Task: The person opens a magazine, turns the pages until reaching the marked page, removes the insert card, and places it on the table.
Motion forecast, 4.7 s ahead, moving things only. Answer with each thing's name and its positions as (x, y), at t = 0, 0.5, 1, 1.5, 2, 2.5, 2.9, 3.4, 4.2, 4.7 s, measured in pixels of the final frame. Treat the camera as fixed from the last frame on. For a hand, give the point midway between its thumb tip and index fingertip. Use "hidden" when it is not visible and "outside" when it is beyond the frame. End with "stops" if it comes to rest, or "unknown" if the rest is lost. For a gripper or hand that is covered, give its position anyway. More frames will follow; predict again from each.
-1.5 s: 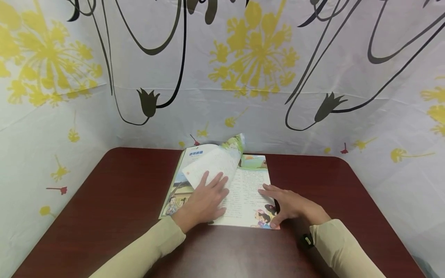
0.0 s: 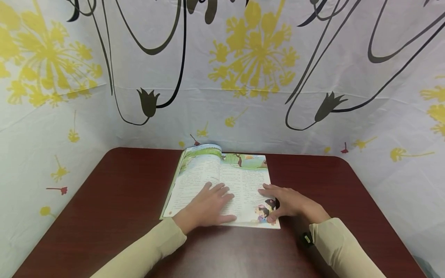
left hand: (237, 206) (236, 208) (240, 199) (238, 190) (235, 195) (229, 199) (229, 198) (223, 198) (222, 194) (233, 199)
right hand: (267, 205) (265, 202) (271, 191) (270, 194) (269, 210) stops

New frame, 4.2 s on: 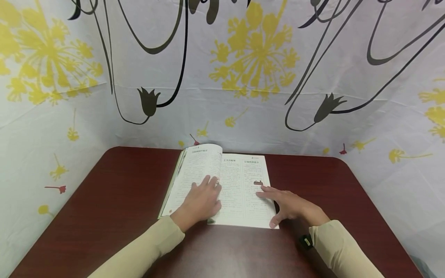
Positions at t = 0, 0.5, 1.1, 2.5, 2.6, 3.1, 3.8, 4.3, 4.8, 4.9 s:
left hand: (222, 193) (233, 198) (237, 208) (239, 193) (239, 193) (230, 190) (230, 197) (223, 196) stops

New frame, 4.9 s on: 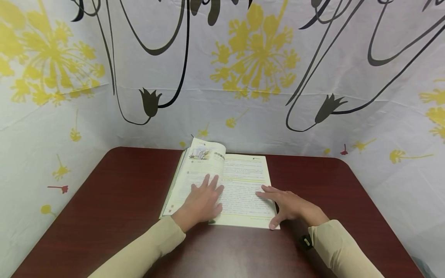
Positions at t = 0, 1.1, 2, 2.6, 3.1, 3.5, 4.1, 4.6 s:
left hand: (225, 195) (223, 193) (237, 208) (237, 201) (242, 195) (241, 189) (234, 189) (230, 192)
right hand: (268, 210) (267, 209) (264, 203) (264, 194) (267, 187) (268, 187) (264, 203) (264, 203)

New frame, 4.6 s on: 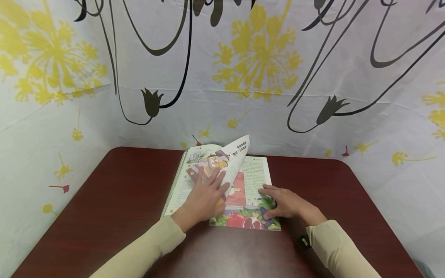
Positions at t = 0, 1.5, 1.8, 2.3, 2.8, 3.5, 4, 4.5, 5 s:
pink insert card: (234, 190) (234, 190) (234, 190) (234, 187) (234, 188) (239, 194) (239, 194) (258, 185) (287, 187)
right hand: (265, 204) (240, 183) (238, 185) (236, 188) (237, 185) (251, 184) (251, 180) (273, 170) (301, 170)

